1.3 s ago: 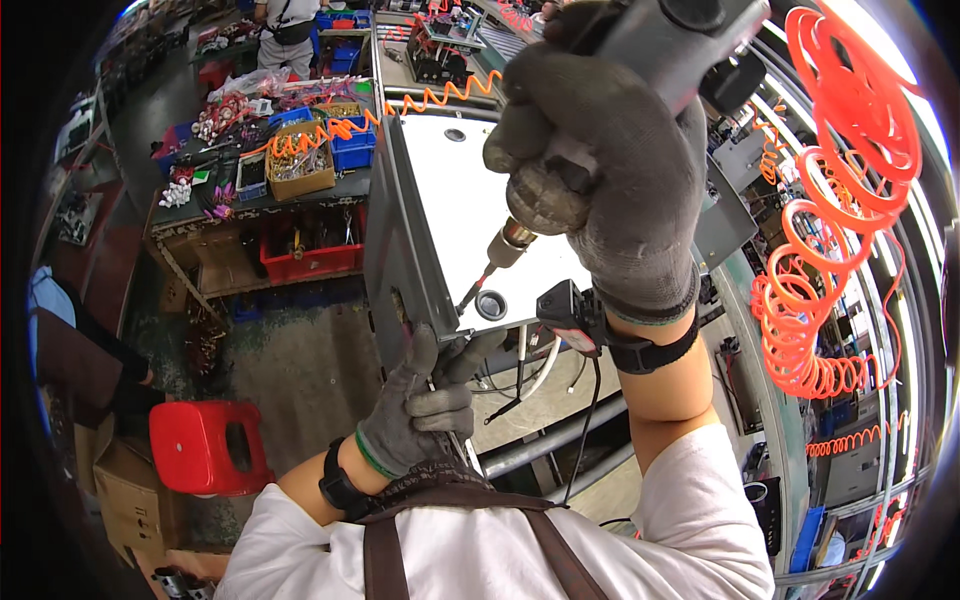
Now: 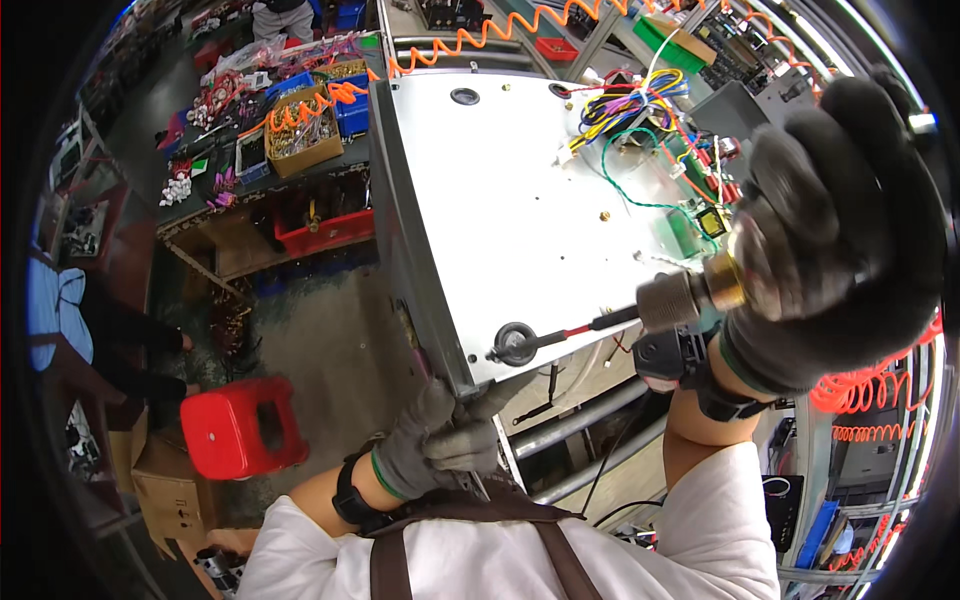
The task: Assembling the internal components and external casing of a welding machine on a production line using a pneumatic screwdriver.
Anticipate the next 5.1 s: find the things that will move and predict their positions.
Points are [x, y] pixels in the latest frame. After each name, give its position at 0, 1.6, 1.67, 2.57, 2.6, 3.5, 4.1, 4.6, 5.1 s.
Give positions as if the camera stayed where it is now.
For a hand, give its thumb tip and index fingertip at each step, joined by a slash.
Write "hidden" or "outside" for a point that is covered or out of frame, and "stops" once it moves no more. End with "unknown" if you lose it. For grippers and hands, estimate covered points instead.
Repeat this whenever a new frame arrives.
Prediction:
pneumatic screwdriver: [795, 255] [720, 270] [726, 274] [711, 330] [705, 321] [666, 250] [687, 270] [702, 273] [849, 329]
slim metal hand tool: [458, 457] [465, 453] [465, 452] [469, 462] [471, 460] [469, 456] [475, 453] [466, 453] [305, 334]
left hand: [421, 376]/[505, 355] [435, 361]/[506, 352] [434, 360]/[505, 351] [422, 351]/[504, 349] [421, 351]/[503, 350] [416, 349]/[496, 345] [411, 344]/[489, 351] [424, 354]/[516, 350] [315, 289]/[320, 306]
right hand: [896, 140]/[852, 75] [556, 265]/[507, 121] [590, 268]/[498, 113] unknown

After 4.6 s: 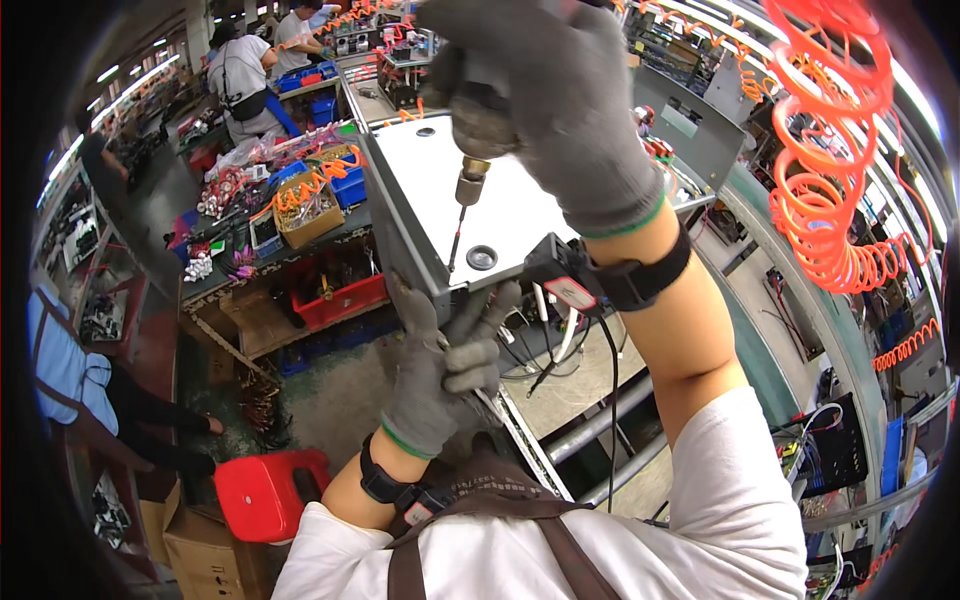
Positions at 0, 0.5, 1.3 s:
pneumatic screwdriver: [492, 93] [589, 70] [643, 427]
slim metal hand tool: [470, 387] [329, 359] hidden
left hand: [419, 293]/[493, 286] [335, 319]/[341, 333] [324, 224]/[335, 214]
right hand: [462, 1]/[472, 5] outside [708, 393]/[701, 358]

